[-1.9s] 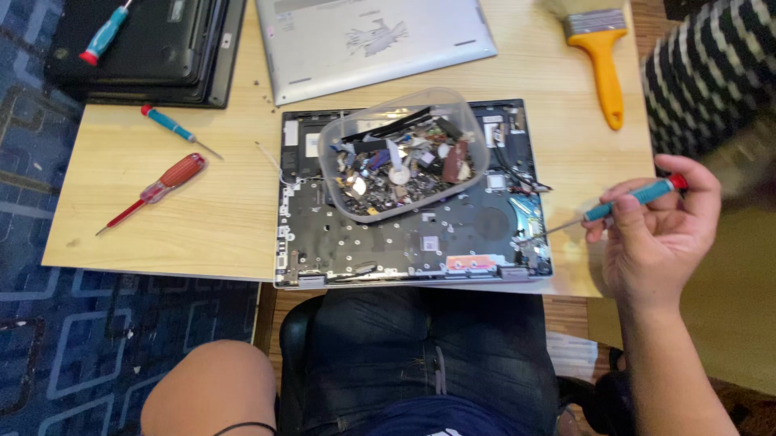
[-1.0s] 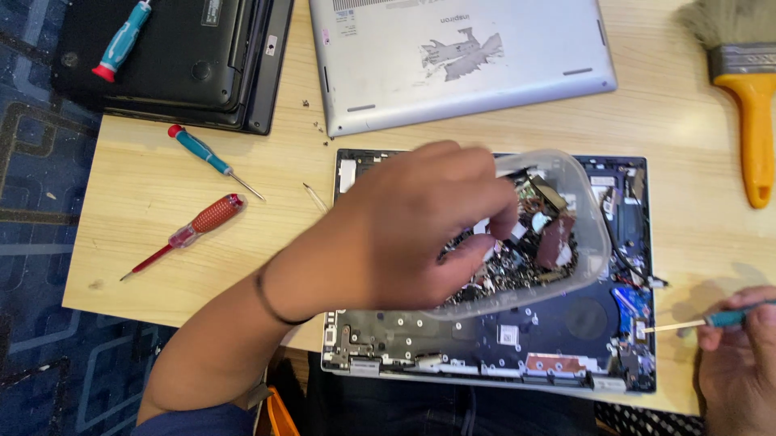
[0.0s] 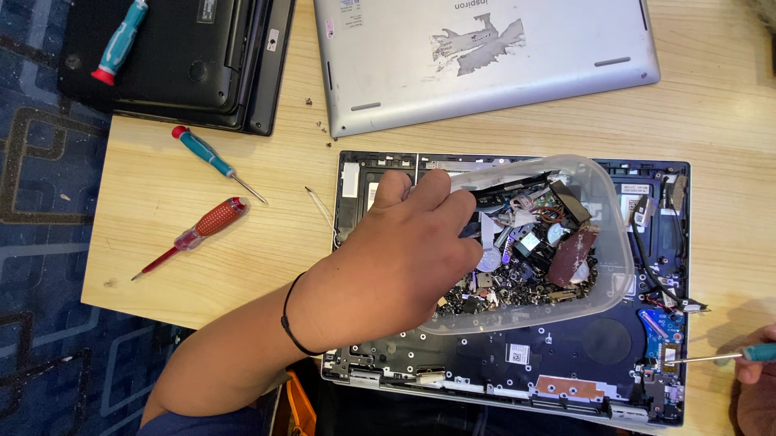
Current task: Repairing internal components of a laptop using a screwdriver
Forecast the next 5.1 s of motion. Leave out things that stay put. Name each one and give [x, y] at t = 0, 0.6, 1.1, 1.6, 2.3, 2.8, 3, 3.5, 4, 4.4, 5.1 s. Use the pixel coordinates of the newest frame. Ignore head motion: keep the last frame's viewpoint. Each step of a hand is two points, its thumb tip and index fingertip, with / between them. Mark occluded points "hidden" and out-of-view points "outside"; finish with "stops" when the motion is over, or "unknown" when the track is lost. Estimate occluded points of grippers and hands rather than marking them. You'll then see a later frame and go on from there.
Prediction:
teal precision screwdriver with red cap: [760, 352] [759, 349] [775, 340] outside outside [763, 236] [755, 253] [760, 243] [773, 222] [685, 210] [676, 211]
left hand: [413, 275]/[442, 268] [417, 281]/[442, 276] [439, 288]/[449, 266] [479, 285]/[481, 289] [534, 198]/[533, 189] [536, 202]/[539, 193] [531, 203]/[538, 198] [532, 207]/[547, 203] [492, 234]/[497, 240] [485, 255]/[505, 259] [493, 253]/[516, 262]
right hand: [761, 374]/outside outside/[773, 336] outside outside outside [775, 261]/outside [752, 276]/outside [768, 265]/outside [753, 214]/outside [654, 204]/[694, 155] [643, 204]/[679, 157]

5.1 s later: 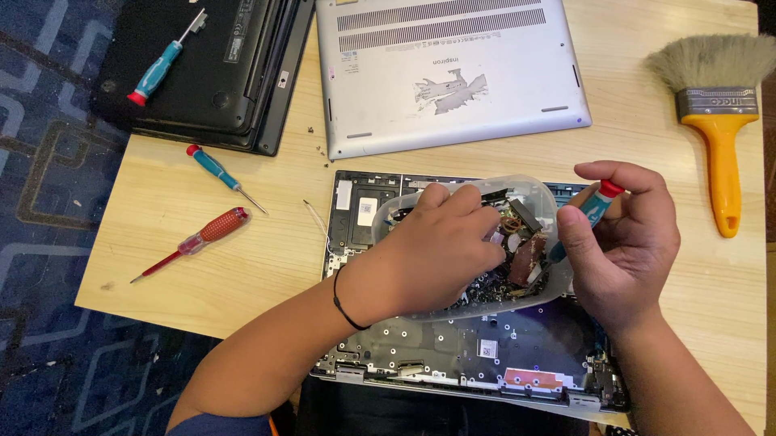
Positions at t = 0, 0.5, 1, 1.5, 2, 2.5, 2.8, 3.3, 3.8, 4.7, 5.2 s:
teal precision screwdriver with red cap: [589, 212] [593, 213] [669, 232] [665, 234] [663, 238] [659, 234] [658, 231] [662, 233] [659, 231] [651, 223] [657, 223]
left hand: [459, 254]/[479, 261] [489, 267]/[488, 262] [504, 208]/[501, 208] [501, 202]/[498, 202] [502, 207]/[496, 209] [503, 208]/[498, 209] [505, 212]/[501, 208] [511, 224]/[507, 211] [505, 224]/[505, 215] [502, 228]/[509, 214] [500, 228]/[506, 220]
right hand: [566, 207]/[588, 173] [569, 207]/[591, 173] [712, 255]/[744, 229] [701, 263]/[738, 232] [687, 265]/[739, 231] [667, 257]/[731, 221] [625, 232]/[746, 203] [630, 227]/[741, 204] [626, 225]/[737, 199] [619, 220]/[719, 188] [632, 218]/[733, 182]

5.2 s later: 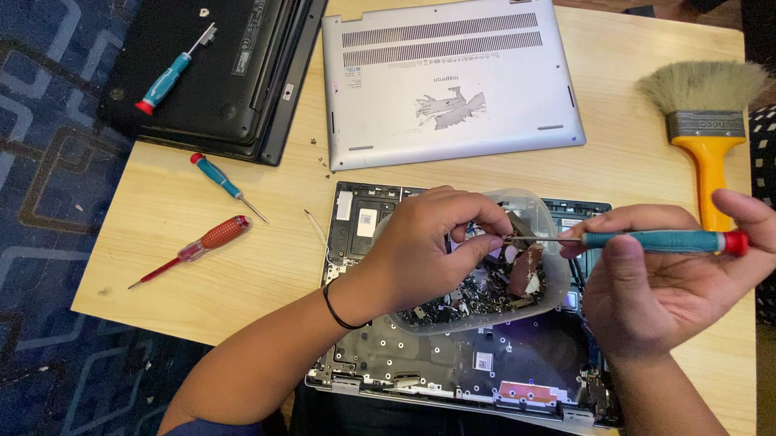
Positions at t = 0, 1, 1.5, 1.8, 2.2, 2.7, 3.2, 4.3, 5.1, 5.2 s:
teal precision screwdriver with red cap: [646, 241] [573, 229] [581, 229] [565, 235] [560, 233] [560, 234] [565, 232] [564, 235] [557, 239] [557, 239]
left hand: [496, 242]/[502, 235] [466, 270]/[478, 272] [466, 273]/[474, 278] [466, 264]/[472, 272] [466, 272]/[481, 274] [470, 274]/[495, 275] [468, 277]/[490, 279] [468, 265]/[481, 271] [474, 275]/[492, 280] [472, 275]/[491, 280]
right hand: [622, 235]/[716, 204] [537, 249]/[589, 199] [544, 247]/[595, 203] [533, 253]/[570, 204] [530, 253]/[568, 202] [532, 252]/[564, 204] [534, 248]/[568, 200] [532, 254]/[566, 204] [527, 256]/[557, 207] [528, 256]/[558, 206]

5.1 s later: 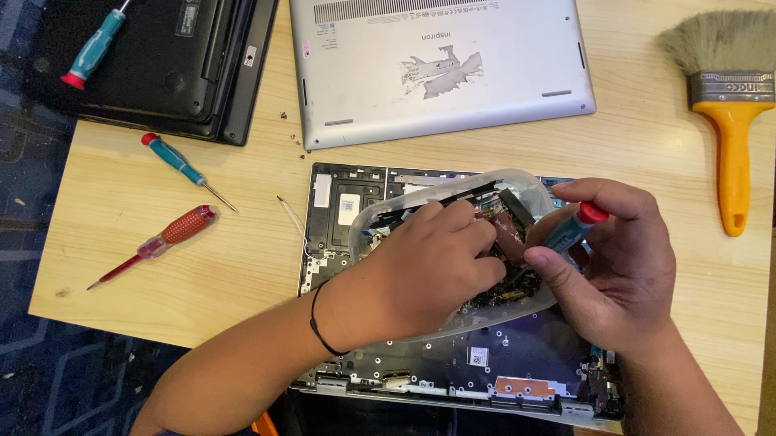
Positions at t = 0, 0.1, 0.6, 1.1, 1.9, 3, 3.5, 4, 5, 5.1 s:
left hand: [470, 270]/[490, 275] [468, 269]/[488, 275] [463, 278]/[491, 271] [486, 280]/[492, 270] [484, 268]/[492, 263] [490, 262]/[490, 267] [500, 261]/[493, 267] [477, 276]/[488, 273] [485, 263]/[486, 267] [482, 286]/[493, 260]

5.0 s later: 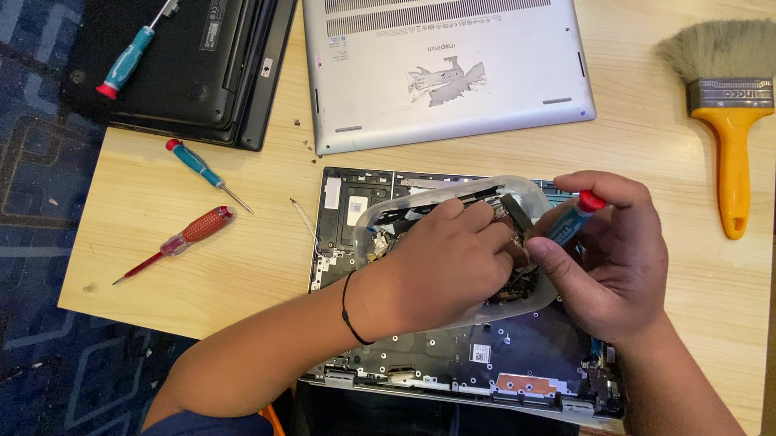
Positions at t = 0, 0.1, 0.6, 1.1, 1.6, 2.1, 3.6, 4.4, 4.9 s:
teal precision screwdriver with red cap: [566, 224] [569, 223] [591, 216] [681, 216] [666, 226] [660, 249] [664, 230] outside outside
tiny screw: hidden hidden hidden [507, 223] [507, 221] [505, 222] [513, 230] [648, 322] [660, 382]
left hand: [487, 262]/[488, 267] [484, 285]/[494, 259] [479, 262]/[480, 262] [503, 228]/[497, 214] [504, 226]/[497, 212] [501, 224]/[499, 215] [503, 234]/[508, 225] [601, 425]/outside [609, 386]/[611, 396]
right hand: [533, 242]/[569, 189] [535, 242]/[570, 187] [557, 231]/[603, 175] [678, 223]/[743, 202] [657, 232]/[728, 216] [640, 258]/[727, 244] [643, 233]/[742, 191] outside outside

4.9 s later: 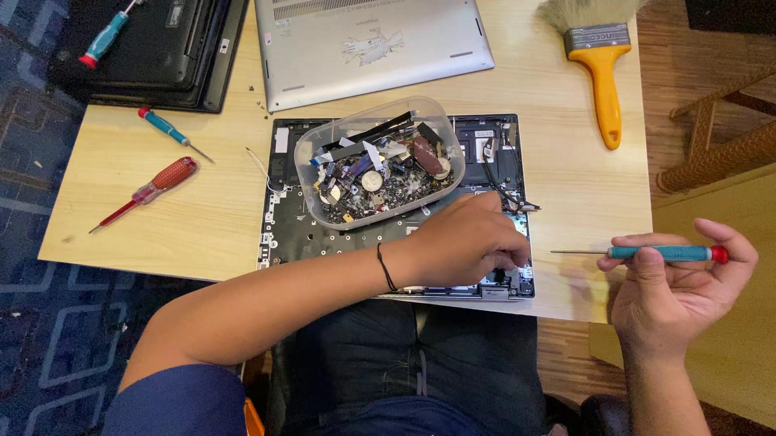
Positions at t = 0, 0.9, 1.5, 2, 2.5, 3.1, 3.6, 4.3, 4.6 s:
teal precision screwdriver with red cap: [655, 253] [659, 256] [658, 258] [626, 266] [589, 259] [589, 254] [559, 254] [559, 257] [547, 255]
tiny screw: [553, 252] [555, 257] [555, 257] [537, 270] hidden hidden hidden hidden hidden
left hand: [514, 261]/[516, 268] [523, 262]/[516, 258] [503, 258]/[512, 267] [504, 260]/[507, 267] [509, 254]/[514, 252] [538, 268]/[537, 254] [557, 280]/[546, 250] [540, 253]/[545, 260] [546, 275]/[543, 254]
right hand: [647, 244]/[703, 232] [647, 248]/[704, 234] [649, 249]/[705, 235] [605, 273]/[668, 241] [564, 267]/[617, 236] [564, 264]/[618, 231] [573, 267]/[563, 229] [552, 267]/[556, 237] [541, 267]/[540, 237]

